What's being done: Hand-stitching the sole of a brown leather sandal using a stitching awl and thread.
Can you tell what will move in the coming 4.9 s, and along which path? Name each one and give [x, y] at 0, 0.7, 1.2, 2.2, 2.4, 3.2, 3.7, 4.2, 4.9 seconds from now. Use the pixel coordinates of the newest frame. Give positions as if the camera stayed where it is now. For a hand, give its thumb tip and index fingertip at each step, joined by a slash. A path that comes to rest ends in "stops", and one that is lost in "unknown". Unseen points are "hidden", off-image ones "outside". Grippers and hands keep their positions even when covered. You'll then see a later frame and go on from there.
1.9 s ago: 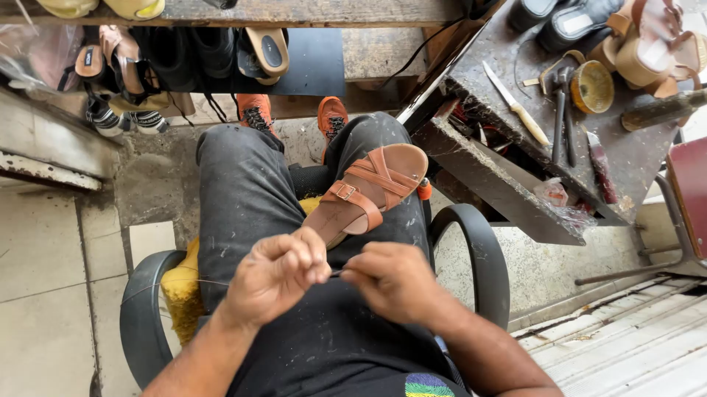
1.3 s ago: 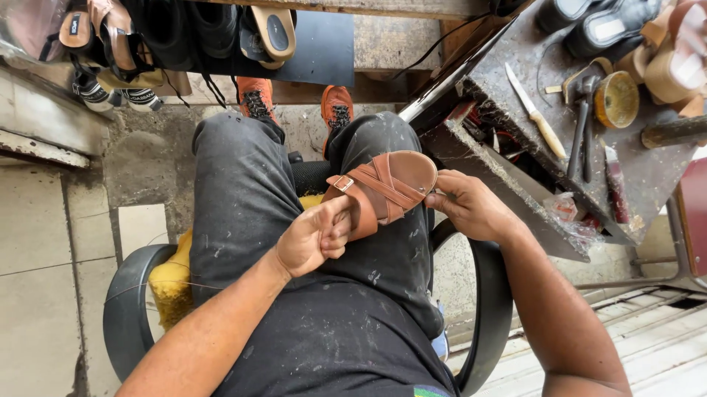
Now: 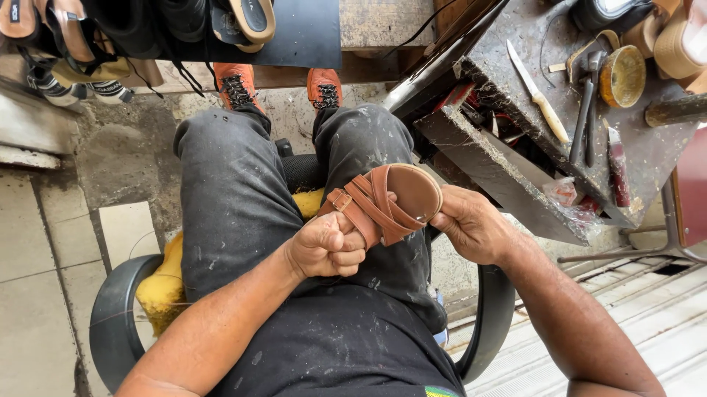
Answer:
brown leather sandal: [378, 208] [375, 203] [363, 207] [360, 216] [360, 216] [360, 216] [364, 208] [375, 207] [354, 213]
orange-handled stitching awl: hidden hidden [440, 209] [423, 205] [423, 205] [423, 205] hidden hidden hidden
thin brown thread: [166, 305] [156, 295] [148, 316] [286, 360] [138, 359] [280, 355] [192, 290] [195, 276] [184, 279]
left hand: [342, 243]/[330, 228] [375, 274]/[343, 254] [342, 243]/[358, 210] [260, 365]/[261, 365] [277, 373]/[276, 372] outside [326, 270]/[331, 229] [345, 260]/[383, 210] [352, 293]/[384, 206]
right hand: [428, 216]/[426, 222] [433, 210]/[453, 222] [412, 210]/[418, 204] [331, 351]/[335, 350] outside/[280, 330] [355, 330]/[345, 317] [435, 198]/[424, 192] [421, 214]/[430, 232] [413, 215]/[430, 230]

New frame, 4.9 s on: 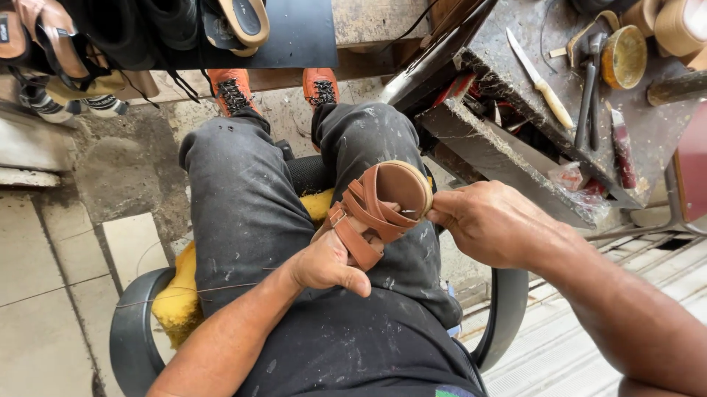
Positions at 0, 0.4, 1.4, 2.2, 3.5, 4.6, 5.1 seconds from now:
brown leather sandal: [373, 213] [375, 217] [367, 207] [375, 217] [358, 201] [369, 219] [342, 214]
orange-handled stitching awl: hidden hidden [515, 174] [686, 126] hidden outside [649, 257]
thin brown thread: [210, 289] [224, 283] [222, 277] [525, 135] hidden [552, 120] [521, 137]
left hand: [376, 292]/[400, 204] [376, 269]/[393, 203] [345, 239]/[347, 202] [316, 269]/[293, 225] [341, 277]/[299, 201] [407, 216]/[395, 116] [369, 201]/[371, 123]
right hand: [429, 210]/[446, 224] [439, 214]/[442, 233] [428, 190]/[480, 180] [626, 143]/[656, 132] [521, 177]/[547, 127] outside unknown

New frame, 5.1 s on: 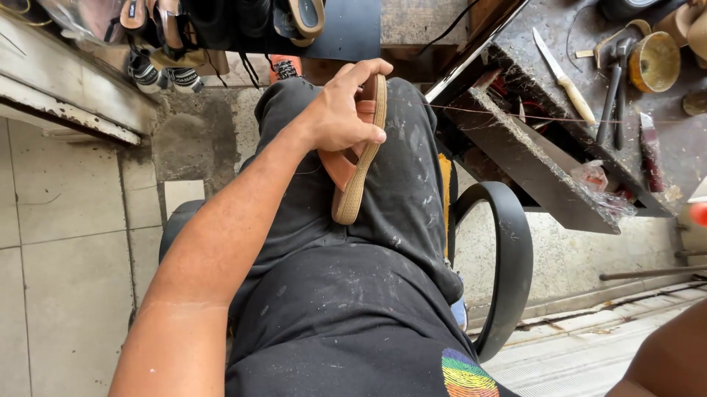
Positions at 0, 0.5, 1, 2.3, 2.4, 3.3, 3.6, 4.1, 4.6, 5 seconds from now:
brown leather sandal: [358, 149] [350, 152] [341, 134] [348, 141] [349, 142] [346, 149] [342, 149] [342, 149] [341, 148] [339, 144]
orange-handled stitching awl: [644, 227] [520, 232] [414, 235] [413, 184] [418, 178] [424, 165] [416, 164] [415, 161] stops
thin brown thread: [536, 119] [496, 128] [450, 138] stops
left hand: [381, 139]/[390, 73] [372, 151]/[386, 82] [341, 135]/[351, 63] [349, 143]/[375, 77] [352, 147]/[377, 83] [360, 158]/[387, 100] [357, 156]/[382, 96] [355, 153]/[380, 93] [355, 152]/[379, 90] [352, 150]/[376, 84]

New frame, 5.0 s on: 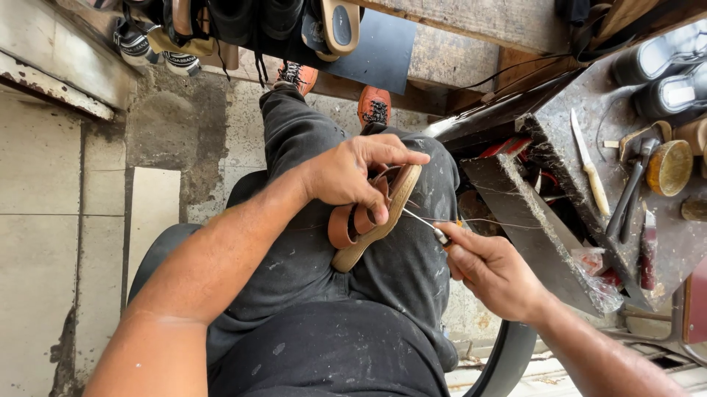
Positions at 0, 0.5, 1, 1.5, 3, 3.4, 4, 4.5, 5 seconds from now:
brown leather sandal: [373, 217] [375, 216] [370, 215] [371, 215] [416, 222] [413, 218] [410, 220] [408, 222] [425, 215]
orange-handled stitching awl: [445, 240] [446, 229] [439, 231] [434, 224] hidden hidden hidden [471, 260] hidden
thin brown thread: [484, 221] [484, 221] [484, 221] [484, 221] [381, 307] [357, 216] [273, 239] [320, 270] [261, 262]
left hand: [387, 226]/[425, 158] [388, 223]/[381, 203] [381, 224]/[372, 196] [381, 223]/[373, 193] [274, 345]/[300, 354] [320, 252]/[318, 222] [126, 257]/[131, 257] [288, 287]/[329, 229] [351, 210]/[375, 227]
right hand: [454, 252]/[434, 226] [455, 248]/[438, 218] [449, 237]/[425, 209] [443, 240]/[423, 209] [463, 227]/[463, 235] [460, 223]/[462, 230] [460, 223]/[460, 230] [457, 217]/[458, 224] [464, 219]/[458, 229]

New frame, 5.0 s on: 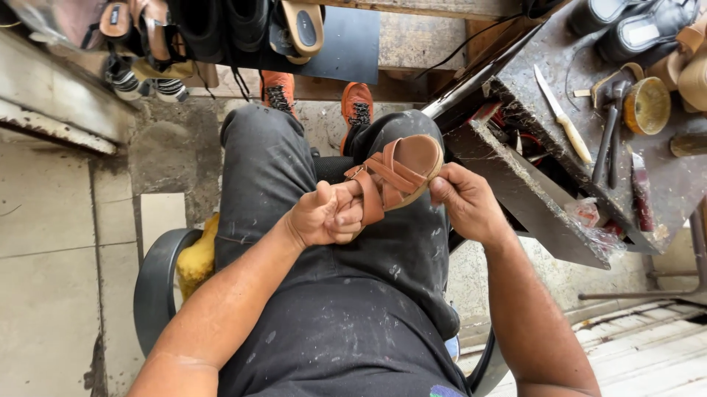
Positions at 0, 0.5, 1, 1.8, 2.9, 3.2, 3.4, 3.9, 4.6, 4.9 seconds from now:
brown leather sandal: [393, 180] [398, 183] [398, 191] [397, 197] [392, 196] [377, 195] [359, 191] [360, 181] [362, 185] [364, 190]
orange-handled stitching awl: hidden hidden hidden hidden [480, 193] [519, 208] [501, 240] [393, 277] stops
thin brown thread: [243, 241] [243, 231] [249, 233] [256, 244] hidden hidden hidden [396, 143] [392, 147] [391, 148]
left hand: [319, 182]/[348, 198] [342, 224]/[373, 209] [380, 246]/[388, 237] [388, 260]/[373, 241] [382, 216]/[357, 181] [396, 182]/[410, 123] [368, 173]/[363, 108] [379, 186]/[382, 112] [380, 174]/[384, 110] [373, 181]/[382, 114]
right hand: [432, 179]/[431, 191] [437, 194]/[451, 212] [442, 199]/[453, 218] [444, 207]/[441, 211] [414, 178]/[460, 189] [435, 195]/[478, 200] [445, 230]/[470, 215] [390, 189]/[398, 173] [395, 155]/[408, 139] [381, 145]/[385, 138]

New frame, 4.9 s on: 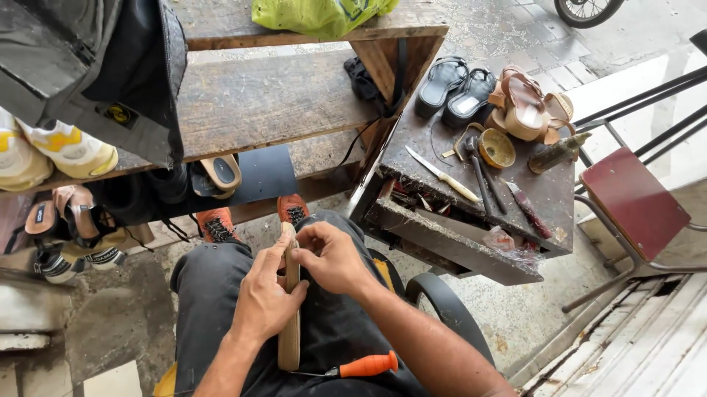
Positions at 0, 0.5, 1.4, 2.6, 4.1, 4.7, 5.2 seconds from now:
brown leather sandal: [289, 298] [288, 296] [281, 285] [270, 294] [285, 293] [279, 292] [280, 300]
thin brown thread: [304, 253] [302, 256] [306, 260] [338, 266] hidden [375, 231] [232, 390]
left hand: [301, 285]/[287, 229] [302, 287]/[289, 232] [259, 294]/[222, 262] [286, 277]/[259, 244] [197, 344]/[174, 305] [224, 355]/[229, 384] outside
right hand: [296, 253]/[297, 246] [304, 255]/[318, 248] [362, 277]/[361, 262] [410, 303]/[411, 300] unknown

